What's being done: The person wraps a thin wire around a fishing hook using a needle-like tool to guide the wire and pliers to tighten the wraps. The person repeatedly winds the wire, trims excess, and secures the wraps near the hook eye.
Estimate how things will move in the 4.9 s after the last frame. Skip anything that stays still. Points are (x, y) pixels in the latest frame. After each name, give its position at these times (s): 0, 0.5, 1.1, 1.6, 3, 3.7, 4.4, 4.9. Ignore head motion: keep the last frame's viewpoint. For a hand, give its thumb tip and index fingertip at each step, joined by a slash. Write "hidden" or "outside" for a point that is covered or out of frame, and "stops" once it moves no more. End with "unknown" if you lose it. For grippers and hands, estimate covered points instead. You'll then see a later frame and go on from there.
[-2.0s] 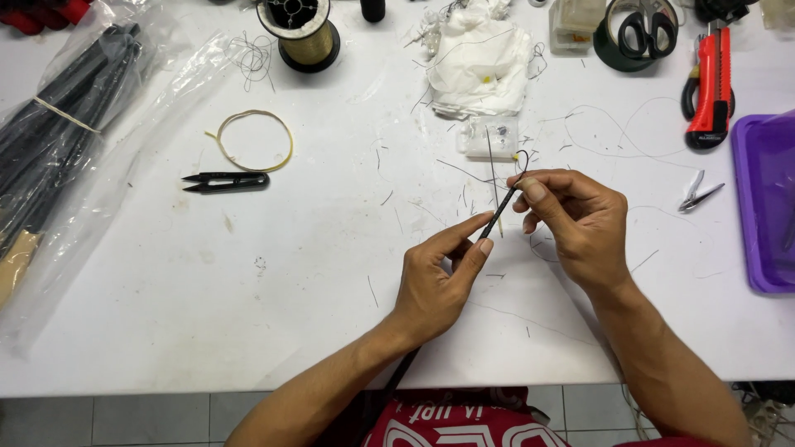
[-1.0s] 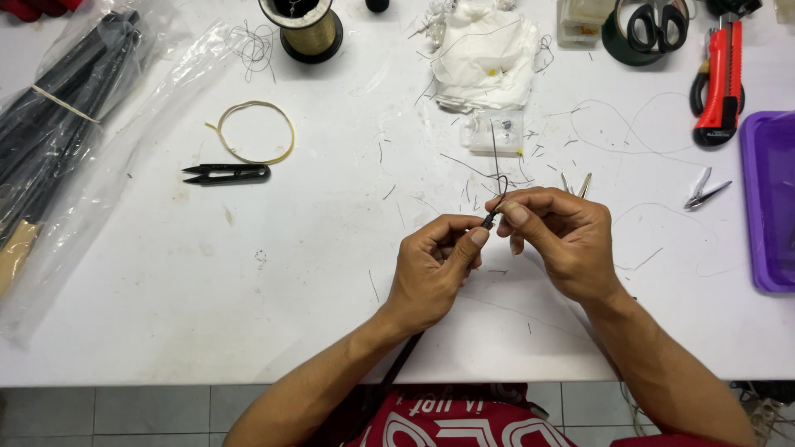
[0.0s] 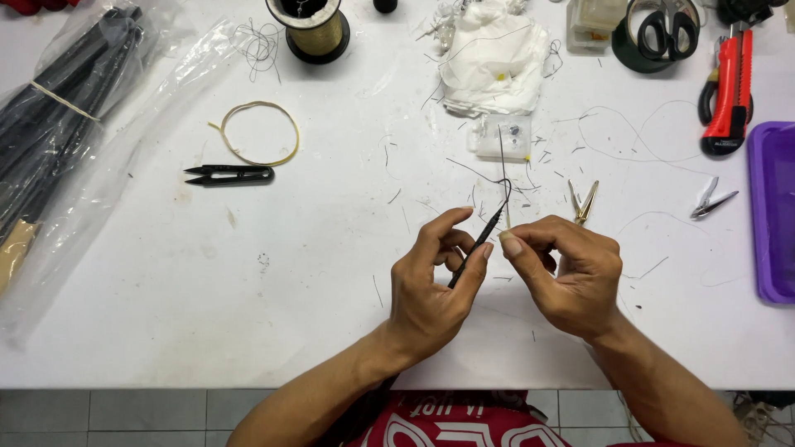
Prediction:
black fishing rod with curved cord tip: (479, 241) (483, 246) (483, 227) (491, 237) (496, 237) (498, 246) stops
thin wrapping wire: (501, 230) (501, 230) (501, 231) (508, 227) (508, 226) (512, 238) stops
left hand: (481, 246)/(469, 210) (488, 249)/(493, 221) (479, 238)/(485, 209) (482, 243)/(500, 218) (484, 229)/(491, 237) (485, 233)/(492, 237) (490, 237)/(496, 243) (488, 236)/(496, 242)
right hand: (504, 238)/(501, 237) (505, 236)/(502, 236) (513, 243)/(531, 180) (522, 235)/(505, 211) (520, 239)/(516, 227) (519, 243)/(518, 233) (529, 240)/(526, 238) (524, 249)/(522, 249)

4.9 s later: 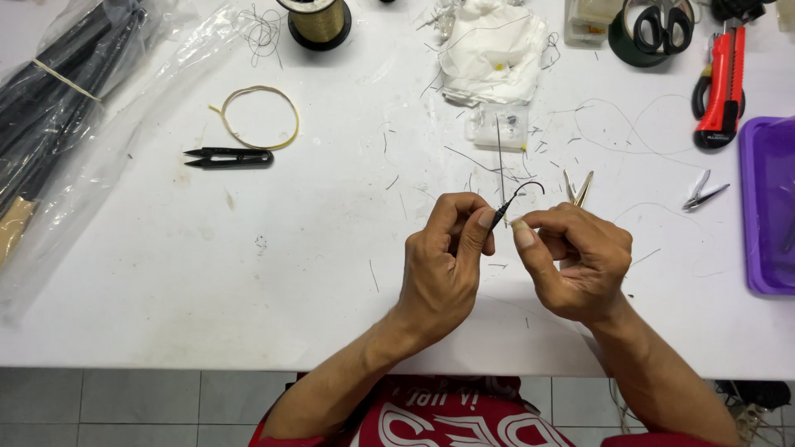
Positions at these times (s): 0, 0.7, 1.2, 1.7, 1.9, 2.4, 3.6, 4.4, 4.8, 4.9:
black fishing rod with curved cord tip: (496, 220) (496, 223) (502, 227) (500, 226) (500, 227) (500, 226) (489, 234) (504, 221) (517, 230) (519, 233)
thin wrapping wire: (509, 220) (510, 223) (511, 228) (511, 227) (511, 228) (511, 228) (517, 215) (521, 220) (527, 223) (529, 222)
left hand: (485, 212)/(493, 219) (485, 214)/(493, 224) (489, 220)/(495, 228) (487, 218)/(497, 227) (488, 218)/(495, 227) (487, 220)/(494, 226) (502, 230)/(503, 208) (497, 235)/(507, 214) (504, 241)/(521, 225) (508, 244)/(524, 226)
right hand: (520, 226)/(517, 227) (522, 233)/(519, 230) (527, 235)/(520, 233) (524, 233)/(517, 232) (522, 235)/(519, 233) (527, 232)/(521, 232) (528, 221)/(528, 217) (537, 229)/(517, 194) (532, 228)/(526, 208) (532, 226)/(530, 208)

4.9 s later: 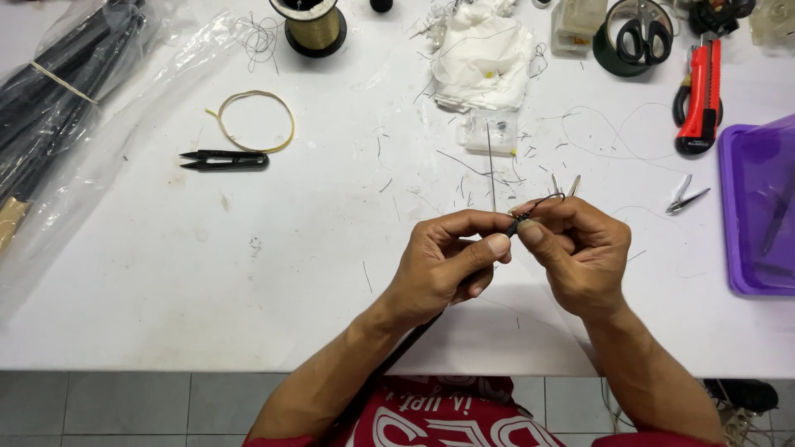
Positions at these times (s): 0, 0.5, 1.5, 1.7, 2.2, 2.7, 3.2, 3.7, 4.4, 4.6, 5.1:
black fishing rod with curved cord tip: (511, 230) (524, 210) (518, 221) (518, 223) (517, 222) (513, 230) (517, 226) (515, 226) stops
left hand: (500, 240)/(515, 223) (515, 219)/(512, 220) (508, 216)/(509, 220) (510, 218)/(508, 219) (506, 220)/(508, 218) (506, 218)/(507, 219) (509, 220)/(509, 220) (506, 219)/(507, 224) (500, 220)/(499, 224) (499, 215)/(505, 225) (499, 215)/(501, 215)
right hand: (524, 223)/(521, 206) (519, 220)/(522, 210) (548, 223)/(544, 231) (548, 223)/(546, 234) (545, 223)/(543, 232) (545, 228)/(546, 236) (547, 230)/(548, 242) (544, 232)/(545, 236) (529, 237)/(524, 232) (525, 236)/(518, 228) (528, 234)/(516, 224)

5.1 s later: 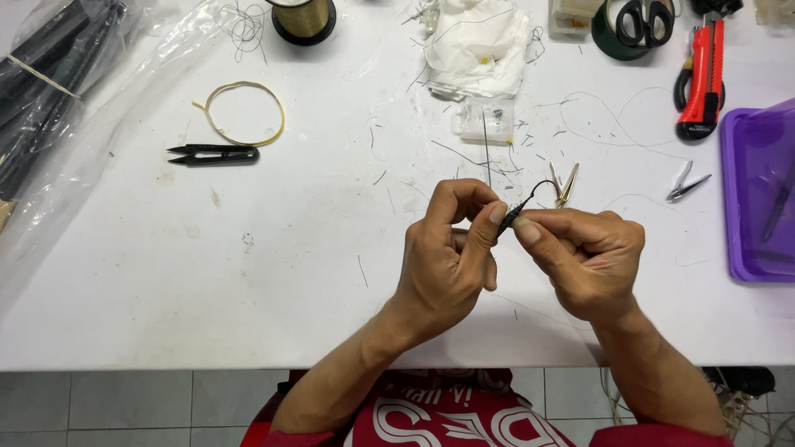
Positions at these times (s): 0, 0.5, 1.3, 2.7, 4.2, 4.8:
black fishing rod with curved cord tip: (506, 222) (515, 205) (481, 194) (484, 197) (478, 201) (492, 205)
thin wrapping wire: (514, 221) (518, 209) (513, 204) (518, 207) (513, 210) (518, 215)
left hand: (493, 208)/(496, 208) (500, 230)/(514, 206) (481, 211)/(483, 183) (474, 209)/(489, 213) (486, 218)/(475, 205) (482, 215)/(501, 212)
right hand: (525, 227)/(512, 216) (527, 219)/(515, 208) (541, 208)/(538, 216) (545, 210)/(546, 220) (545, 220)/(542, 225) (540, 221)/(538, 225)

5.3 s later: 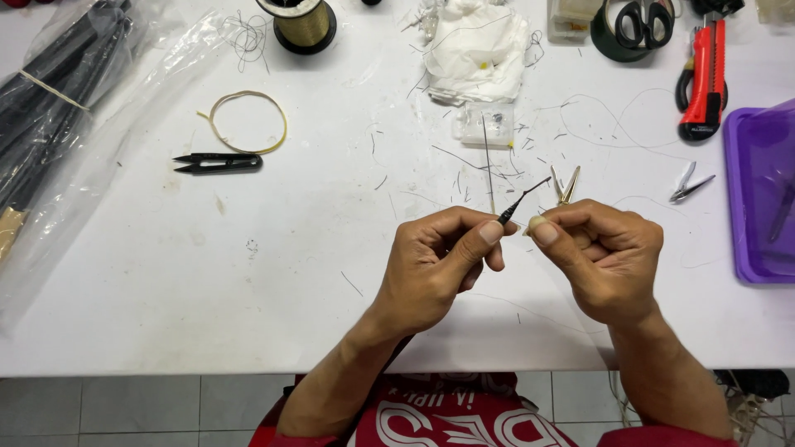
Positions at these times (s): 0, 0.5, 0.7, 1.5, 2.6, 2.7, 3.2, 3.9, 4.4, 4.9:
black fishing rod with curved cord tip: (503, 219) (490, 230) (486, 224) (481, 211) (470, 212) stops
gold nail clipper: (565, 189) (565, 189) (565, 189) hidden (561, 191) (561, 189) (553, 219) (538, 220) (526, 220) (522, 224)
thin wrapping wire: (520, 227) (518, 230) (518, 234) (533, 280) stops
left hand: (494, 227)/(508, 239) (517, 234)/(511, 232) (507, 229)/(503, 236) (493, 215)/(497, 223) (495, 213)/(486, 222) (496, 214)/(487, 223) (501, 216)/(492, 224) (500, 217)/(502, 223) stops
right hand: (540, 226)/(537, 231) (536, 229)/(536, 237) (541, 232)/(537, 239) (477, 227)/(474, 195) (552, 192)/(568, 194) (559, 194)/(569, 198) (556, 237)/(549, 220) (530, 249)/(577, 216) (520, 251)/(567, 218) (520, 258)/(562, 231)

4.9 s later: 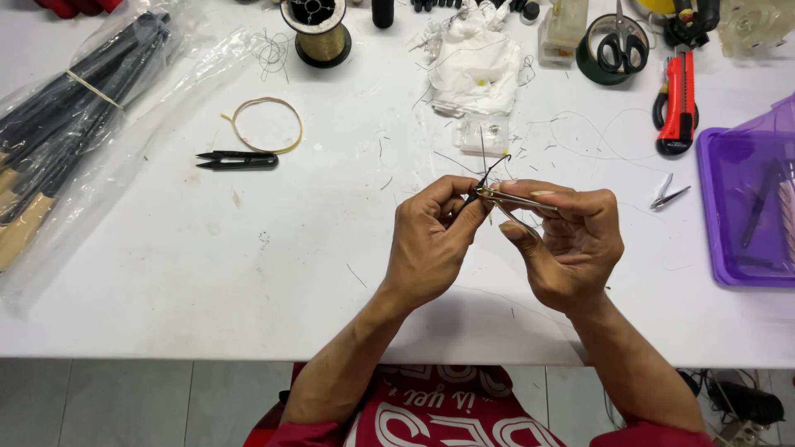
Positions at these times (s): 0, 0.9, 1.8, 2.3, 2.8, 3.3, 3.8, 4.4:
black fishing rod with curved cord tip: (470, 199) (466, 196) (464, 195) (462, 195) (471, 192) (480, 195) (477, 193) (489, 202)
gold nail clipper: (512, 201) (563, 203) stops
thin wrapping wire: (518, 219) (518, 219) (531, 216) (526, 206) (529, 197) (525, 202) (516, 195) (521, 200)
left hand: (489, 198)/(493, 204) (486, 193)/(484, 201) (485, 195)/(483, 202) (478, 204)/(451, 209) (481, 207)/(475, 202) (475, 200)/(487, 216) (474, 203)/(473, 214) (486, 213)/(487, 218)
right hand: (510, 233)/(546, 206) (539, 192)/(562, 170) (580, 233)/(572, 239) (584, 222)/(577, 226) (577, 218)/(572, 217) (568, 216)/(563, 216) (560, 210)/(553, 211) (553, 213)/(547, 214)

